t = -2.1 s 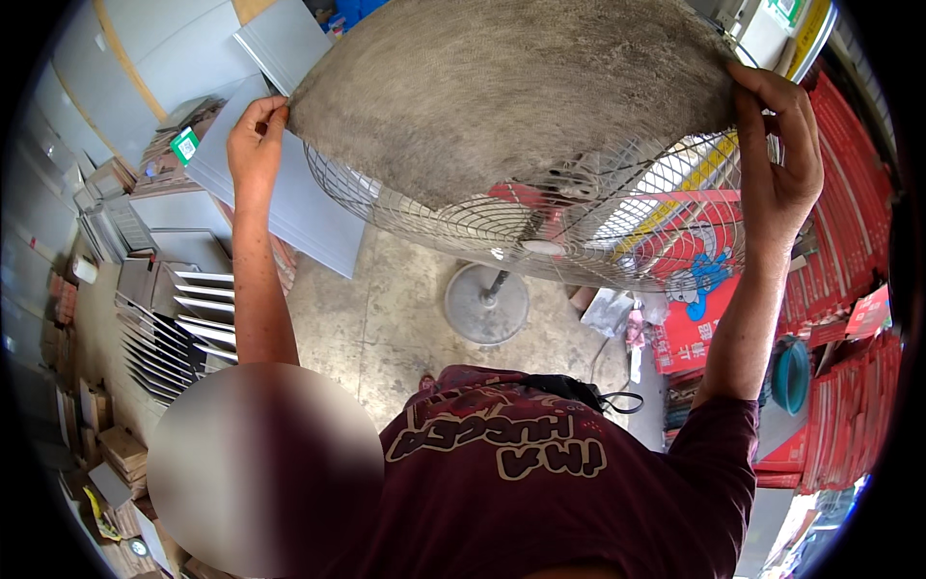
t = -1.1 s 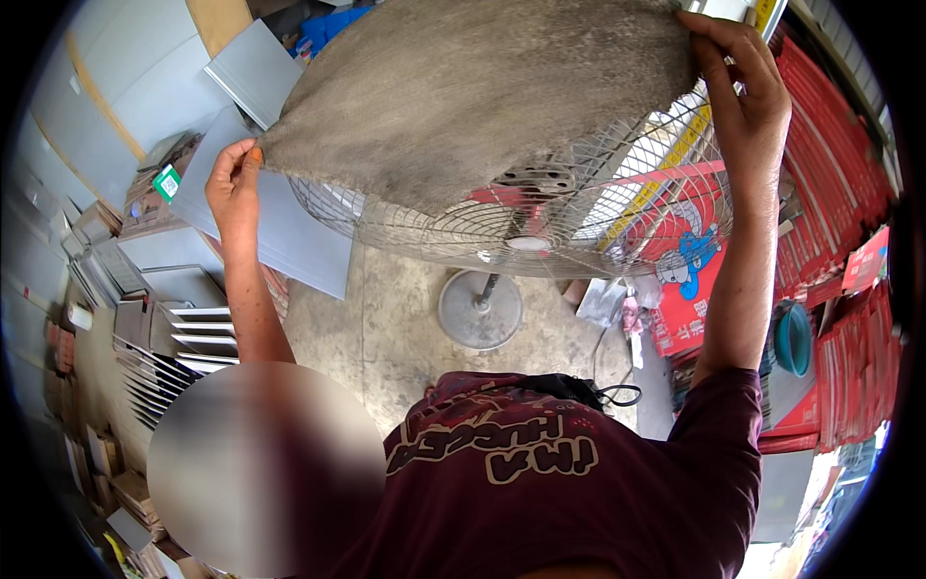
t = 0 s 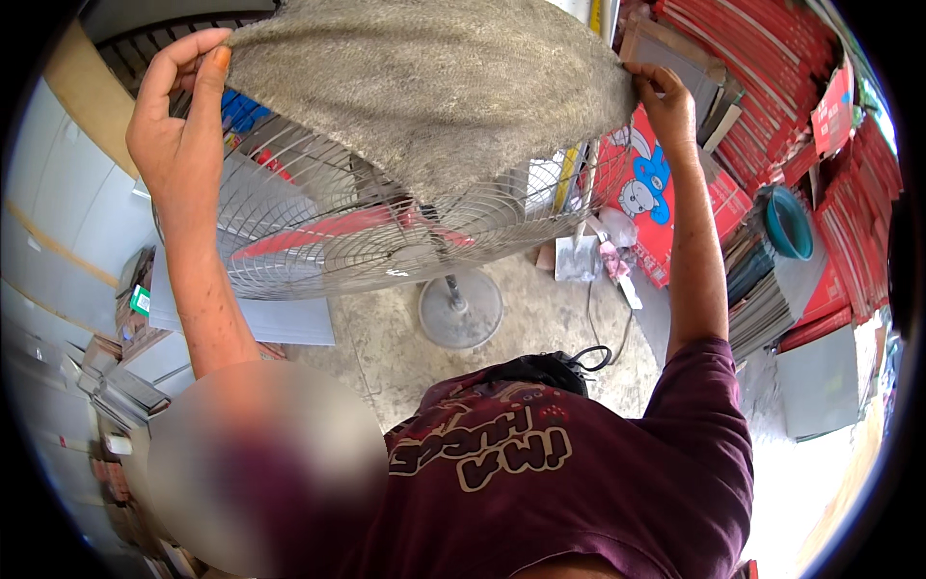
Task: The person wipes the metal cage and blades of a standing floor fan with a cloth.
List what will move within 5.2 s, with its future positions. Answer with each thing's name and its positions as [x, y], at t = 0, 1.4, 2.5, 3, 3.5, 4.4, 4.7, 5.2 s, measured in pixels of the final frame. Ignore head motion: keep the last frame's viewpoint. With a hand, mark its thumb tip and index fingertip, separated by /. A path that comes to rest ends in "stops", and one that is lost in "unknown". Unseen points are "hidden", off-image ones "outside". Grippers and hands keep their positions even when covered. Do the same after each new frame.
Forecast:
dirty gray cloth: [434, 90] [395, 77] [254, 163] [249, 151] [309, 116] [527, 98] [549, 103] [456, 75]
left hand: [226, 50]/[225, 36] [172, 36]/[175, 22] [163, 258]/[162, 251] [158, 264]/[156, 257] [145, 194]/[143, 185] [422, 28]/[431, 19] [453, 29]/[473, 24] outside
right hand: [639, 78]/[631, 64] [627, 91]/[619, 75] [345, 53]/[301, 48] outside outside [646, 127]/[642, 118] [644, 150]/[640, 142] [658, 118]/[654, 107]

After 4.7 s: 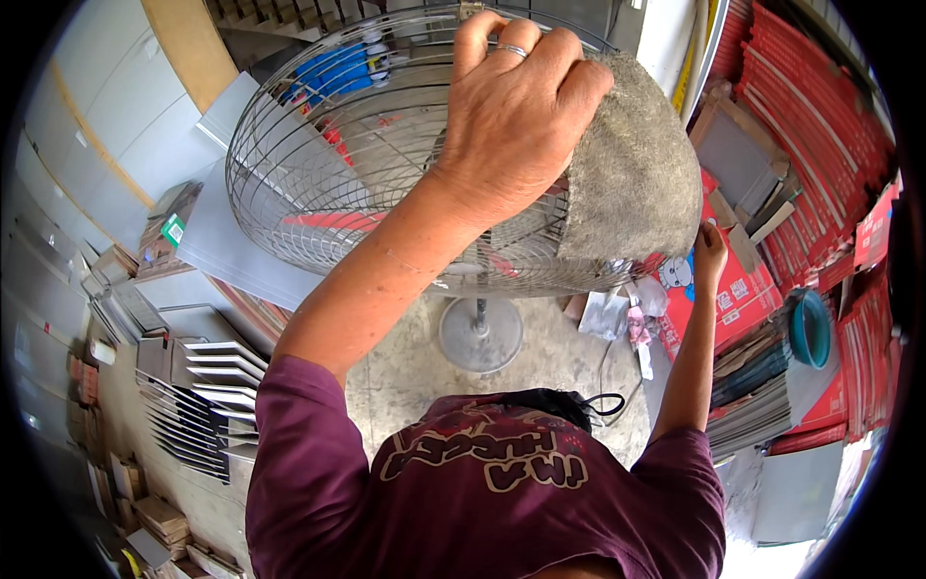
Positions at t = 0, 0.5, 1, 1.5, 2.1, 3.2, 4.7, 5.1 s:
dirty gray cloth: [631, 166] [561, 120] [416, 124] [354, 146] [335, 146] [504, 114] [504, 233] [468, 218]
left hand: [582, 83]/[603, 86] outside [217, 106]/[215, 94] [218, 191]/[217, 183] [233, 219]/[231, 212] [316, 104]/[312, 92] [314, 192]/[310, 181] [247, 214]/[243, 200]
right hand: [699, 230]/[698, 221] [721, 204]/[720, 193] [693, 131]/[691, 108] [534, 89]/[509, 74] [436, 37]/[400, 25] [707, 139]/[705, 127] [713, 199]/[701, 194] [641, 173]/[657, 155]

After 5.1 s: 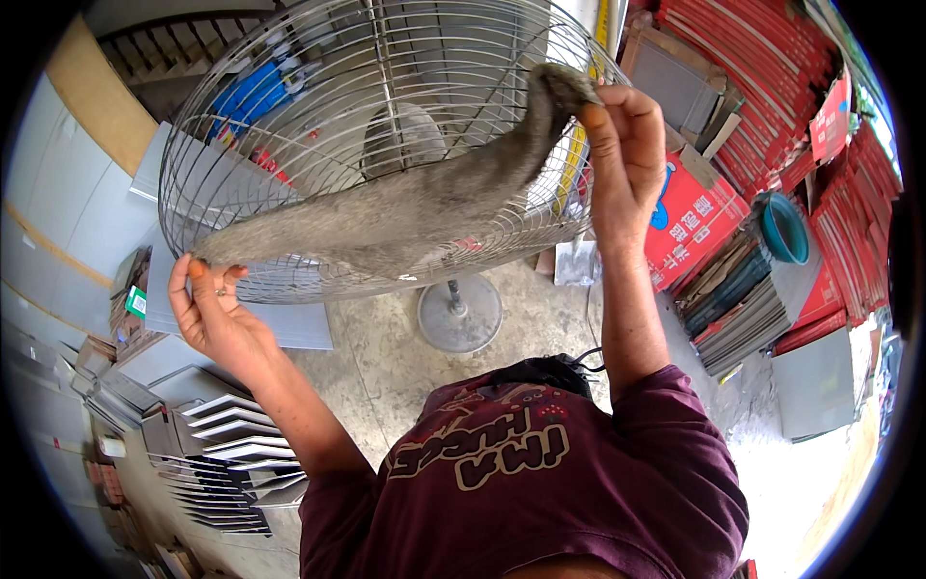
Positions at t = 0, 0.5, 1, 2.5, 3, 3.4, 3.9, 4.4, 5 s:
dirty gray cloth: [412, 207] [311, 228] [405, 196] [301, 245] [270, 271] [247, 282] [268, 287] [293, 260] [378, 239]
left hand: [191, 269]/[184, 256] [189, 283]/[161, 280] [353, 223]/[271, 200] [303, 251]/[223, 248] unknown
right hand: [584, 113]/[597, 91] [365, 197]/[351, 165] [466, 172]/[491, 121] [321, 247]/[289, 207] [300, 260]/[263, 214] [277, 275]/[230, 242] [284, 311]/[239, 272] [331, 275]/[303, 215] [480, 195]/[510, 128]

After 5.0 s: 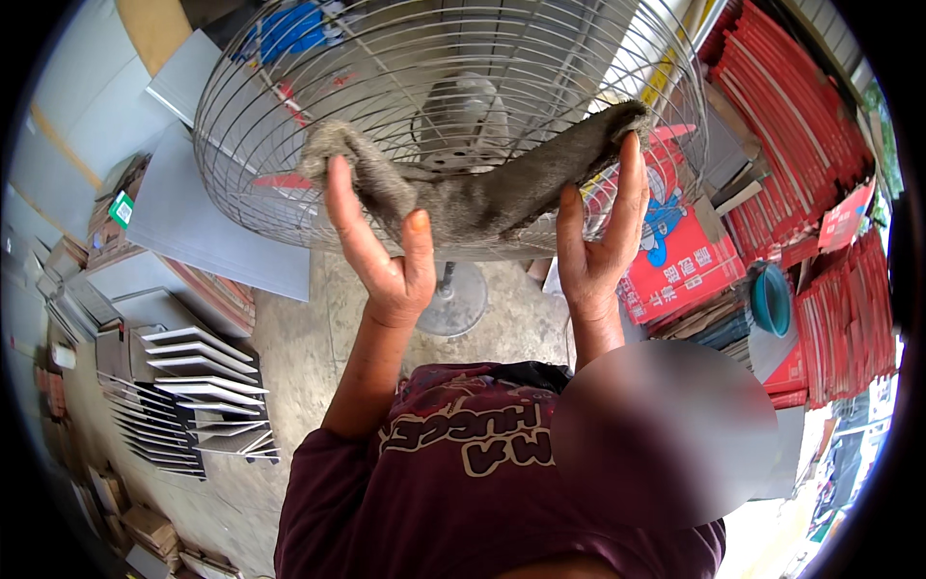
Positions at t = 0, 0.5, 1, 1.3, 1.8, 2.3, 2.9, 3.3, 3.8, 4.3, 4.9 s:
dirty gray cloth: [470, 203] [583, 232] [463, 209] [496, 238] [544, 281] [562, 255] [557, 255] [511, 238] [477, 246] [516, 276] [525, 270]
left hand: [416, 213]/[330, 166] [540, 260]/[515, 199] [423, 214]/[332, 164] [437, 221]/[381, 160] [529, 264]/[518, 217] [525, 288]/[520, 258] [478, 254]/[473, 251] [453, 211]/[460, 209] [416, 198]/[436, 182] [507, 279]/[482, 232] [489, 270]/[488, 251]
right hand: [570, 191]/[629, 142] [631, 212]/[682, 181] [515, 204]/[547, 137] [539, 221]/[559, 186] [575, 236]/[582, 219] [635, 213]/[644, 186] [691, 204]/[690, 187] [623, 210]/[634, 182] [524, 290]/[531, 262] [547, 255]/[561, 234] [569, 241]/[585, 222]

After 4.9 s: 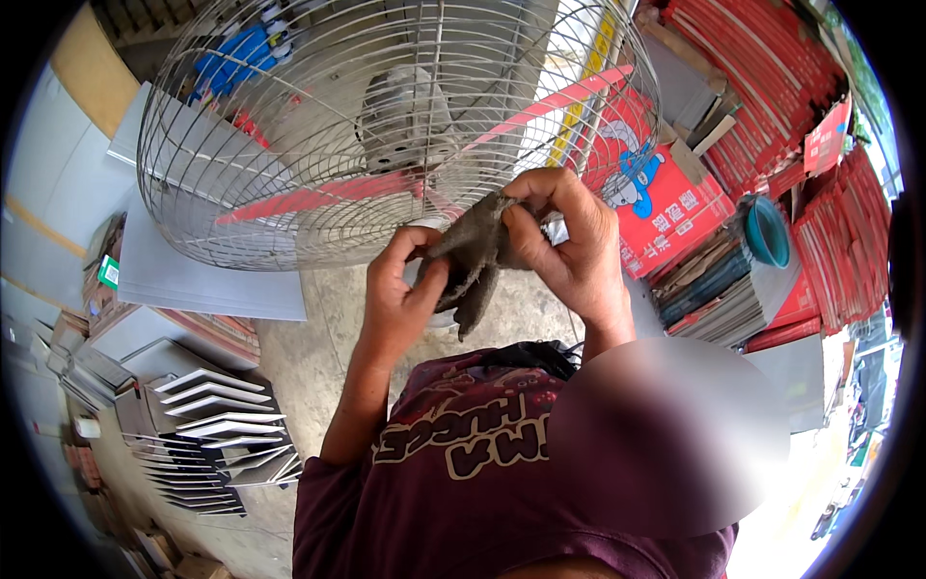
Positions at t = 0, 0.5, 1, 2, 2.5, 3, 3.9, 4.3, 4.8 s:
dirty gray cloth: [475, 253] [473, 254] [485, 249] [411, 153] [412, 97] [411, 113] [403, 119] [400, 109] [407, 156]
left hand: [444, 260]/[439, 240] [496, 280]/[461, 216] [428, 265]/[432, 240] [307, 194]/[257, 156] [414, 160]/[410, 95] [405, 164]/[389, 108] [387, 171]/[341, 114] [370, 157]/[320, 100] [375, 203]/[297, 163]
right hand: [510, 215]/[521, 192] [487, 234]/[498, 208] [531, 221]/[545, 202] [551, 103]/[565, 79] [487, 113]/[469, 70] [492, 128]/[474, 76] [498, 139]/[500, 69] [508, 125]/[519, 52] [520, 160]/[542, 89]

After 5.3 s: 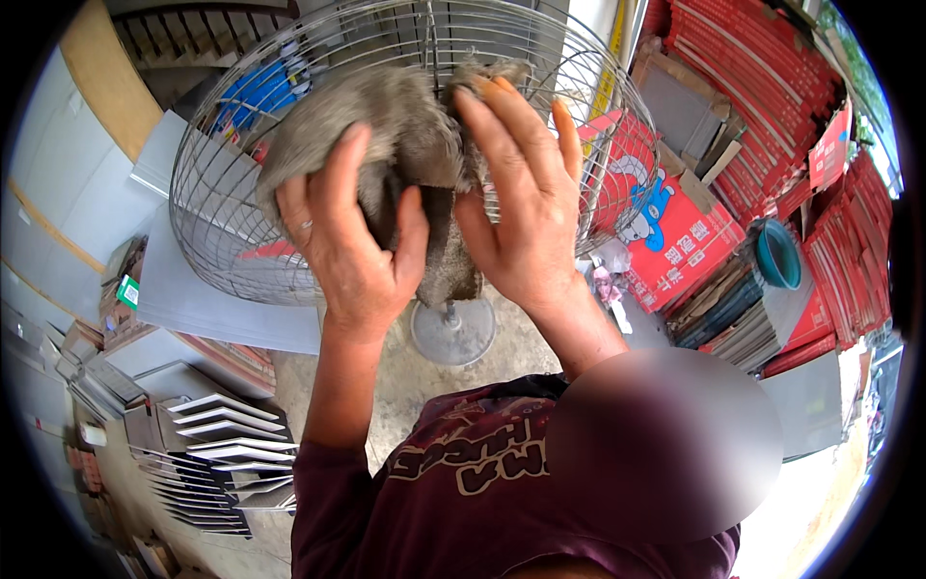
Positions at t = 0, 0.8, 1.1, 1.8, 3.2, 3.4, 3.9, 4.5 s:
dirty gray cloth: [405, 145] [410, 204] [421, 237] [448, 231] [439, 210] [446, 211] [498, 224] [440, 215]
left hand: [398, 195]/[349, 133] [416, 249]/[375, 204] [390, 272]/[336, 239] [417, 262]/[392, 223] [440, 258]/[415, 219] [442, 256]/[412, 219] [486, 266]/[468, 222] [403, 253]/[350, 219]
right hand: [482, 181]/[478, 101] [474, 232]/[471, 168] [508, 241]/[520, 188] [502, 234]/[505, 209] [460, 260]/[452, 214] [478, 249]/[474, 199] [538, 245]/[556, 199] [482, 241]/[491, 187]

